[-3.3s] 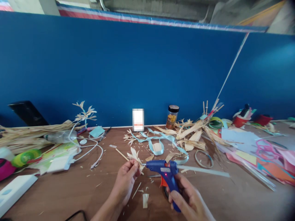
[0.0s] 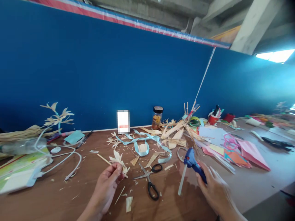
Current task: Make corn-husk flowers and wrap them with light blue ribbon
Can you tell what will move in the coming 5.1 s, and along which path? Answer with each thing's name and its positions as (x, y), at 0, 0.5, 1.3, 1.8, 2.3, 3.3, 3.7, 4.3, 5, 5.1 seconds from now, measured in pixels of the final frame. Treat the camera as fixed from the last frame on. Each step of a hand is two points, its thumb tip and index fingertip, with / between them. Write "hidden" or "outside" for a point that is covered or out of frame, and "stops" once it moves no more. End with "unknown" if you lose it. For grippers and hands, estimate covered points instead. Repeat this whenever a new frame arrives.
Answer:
corn-husk flower piece: (119, 161) (120, 161) (121, 162) (123, 162) (124, 162) (123, 162) (128, 165) (130, 166) stops
left hand: (122, 167)/(121, 169) (123, 168)/(123, 171) (125, 171)/(124, 171) (127, 170)/(129, 171) (127, 170)/(129, 172) (127, 170)/(126, 172) (130, 173)/(129, 177) stops
right hand: (199, 174)/(198, 163) (197, 172)/(195, 160) (127, 176)/(130, 167) (127, 177)/(129, 169) (128, 178)/(129, 168) (136, 167)/(133, 170) (134, 168)/(134, 175) (133, 173)/(131, 174) stops

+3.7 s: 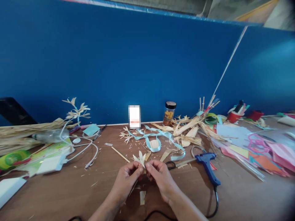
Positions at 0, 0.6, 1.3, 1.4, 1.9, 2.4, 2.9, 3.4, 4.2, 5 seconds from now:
right hand: (147, 164)/(146, 170) (145, 168)/(144, 169) (147, 168)/(145, 170) (147, 168)/(145, 170) (147, 167)/(146, 171) (148, 168)/(147, 171) (148, 164)/(145, 164) (146, 166)/(145, 168) (144, 167)/(144, 167) (144, 168)/(145, 172)

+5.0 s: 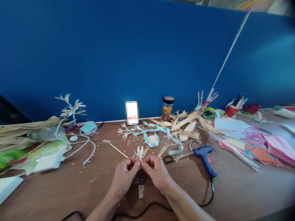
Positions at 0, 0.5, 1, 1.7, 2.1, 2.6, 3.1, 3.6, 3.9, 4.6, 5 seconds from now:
corn-husk flower piece: (140, 153) (143, 154) stops
left hand: (140, 162)/(140, 164) (142, 163)/(141, 166) (141, 163)/(142, 164) (143, 165)/(143, 164) (141, 163)/(144, 164) (144, 164)/(146, 166) (143, 164)/(143, 167) (144, 165)/(145, 166) (143, 164)/(144, 166) (141, 163)/(141, 164) (142, 164)/(143, 158)
right hand: (142, 164)/(143, 167) (142, 162)/(143, 163) (143, 161)/(143, 162) (143, 161)/(144, 160) (143, 159)/(143, 160) (144, 160)/(144, 163) (144, 160)/(145, 165) (144, 159)/(143, 161) (144, 158)/(143, 161) (141, 161)/(143, 161) (143, 161)/(144, 165)

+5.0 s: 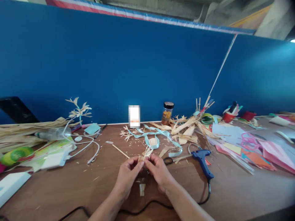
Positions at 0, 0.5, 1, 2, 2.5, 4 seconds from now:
blue hot glue gun: (201, 157) (201, 157) (201, 157) (201, 157) (201, 157) (168, 164)
corn-husk flower piece: (147, 154) (144, 153) (144, 154) (141, 158) (137, 158) (136, 159)
left hand: (143, 162)/(144, 158) (141, 161)/(143, 163) (142, 160)/(143, 159) (141, 161)/(140, 157) (138, 157)/(137, 154) (137, 157)/(137, 155)
right hand: (144, 160)/(146, 164) (143, 161)/(144, 161) (144, 161)/(145, 161) (145, 161)/(145, 161) (150, 167)/(148, 166) (173, 176)/(169, 179)

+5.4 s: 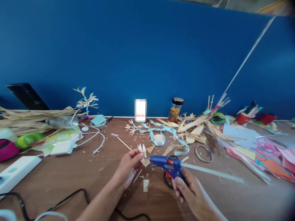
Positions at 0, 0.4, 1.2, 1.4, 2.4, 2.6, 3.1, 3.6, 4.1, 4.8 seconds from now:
blue hot glue gun: (169, 166) (170, 168) (170, 169) (172, 168) (177, 166) (174, 167) (174, 167) (174, 167) (170, 168) (169, 168)
right hand: (175, 177)/(171, 180) (177, 179)/(174, 183) (177, 181)/(174, 185) (178, 180)/(175, 184) (181, 178)/(177, 182) (180, 179)/(176, 181) (179, 179)/(175, 181) (181, 179)/(177, 181) (179, 181)/(173, 177) (178, 180)/(172, 175)

